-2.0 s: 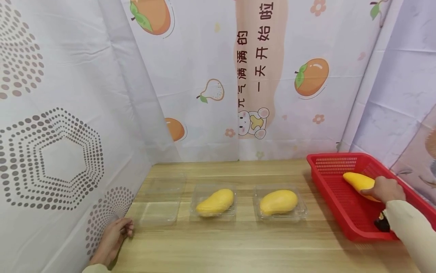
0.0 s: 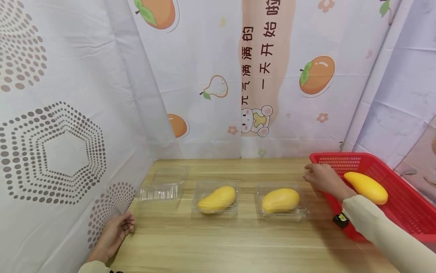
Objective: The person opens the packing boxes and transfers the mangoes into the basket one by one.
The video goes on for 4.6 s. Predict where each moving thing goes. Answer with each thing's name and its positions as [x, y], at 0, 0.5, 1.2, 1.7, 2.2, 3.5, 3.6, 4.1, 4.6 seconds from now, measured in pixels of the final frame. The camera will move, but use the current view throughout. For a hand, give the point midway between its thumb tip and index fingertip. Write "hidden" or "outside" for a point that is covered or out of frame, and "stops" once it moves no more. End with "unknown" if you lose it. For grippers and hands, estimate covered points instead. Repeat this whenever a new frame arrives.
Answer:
left hand: [128, 216] [143, 218] [160, 217] [170, 217] [179, 217] [192, 214] stops
right hand: [306, 175] [291, 178] [272, 180] [255, 185] [240, 192] [205, 211] [203, 211] [199, 215] [196, 214]

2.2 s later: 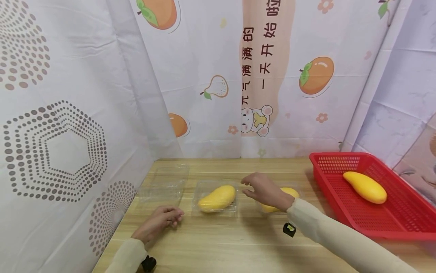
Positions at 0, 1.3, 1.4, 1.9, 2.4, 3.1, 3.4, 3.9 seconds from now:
left hand: [179, 215] [193, 213] [193, 212] [193, 212] [193, 214] stops
right hand: [240, 191] [206, 209] [203, 210] [200, 214] [197, 213] [191, 214] [192, 212] [194, 209]

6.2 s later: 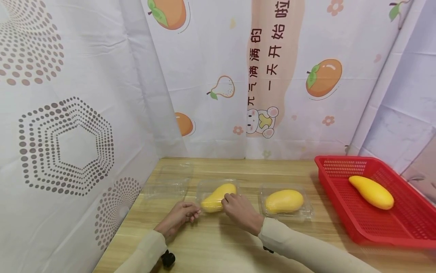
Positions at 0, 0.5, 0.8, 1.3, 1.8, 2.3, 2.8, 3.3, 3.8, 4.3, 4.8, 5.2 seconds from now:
right hand: [227, 207] [225, 207] [226, 206] [223, 198] [226, 189] [231, 181] [235, 174] [235, 171] [235, 168] [235, 170] [236, 175] [237, 178]

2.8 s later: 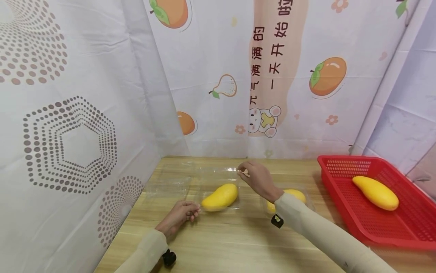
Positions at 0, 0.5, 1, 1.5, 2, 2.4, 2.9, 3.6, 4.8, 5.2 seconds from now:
right hand: [237, 174] [237, 170] [237, 167] [237, 170] [238, 174] [239, 177] [241, 183] [242, 185] [226, 193] [225, 199]

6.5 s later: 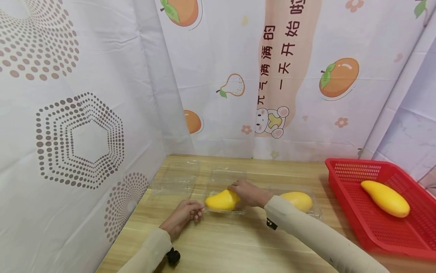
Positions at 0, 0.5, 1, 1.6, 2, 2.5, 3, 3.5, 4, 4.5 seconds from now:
yellow mango: [225, 199] [225, 200] [225, 197] [229, 192] [231, 188] [234, 185] [239, 182] [246, 178] [259, 174] [274, 170]
right hand: [229, 202] [230, 202] [232, 198] [236, 193] [238, 190] [242, 187] [246, 185] [254, 182] [266, 179] [280, 175]

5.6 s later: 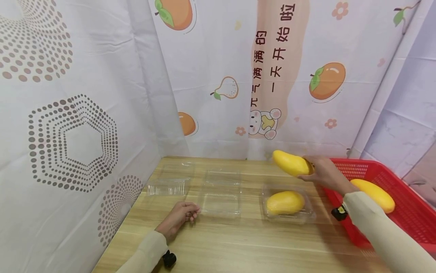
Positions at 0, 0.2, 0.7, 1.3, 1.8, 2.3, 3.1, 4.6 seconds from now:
yellow mango: [292, 164] [297, 162] [309, 160] [327, 160] [339, 165] [349, 177] [351, 186] [349, 191]
right hand: [299, 171] [304, 171] [315, 170] [333, 170] [345, 174] [354, 189] [357, 197] [353, 201]

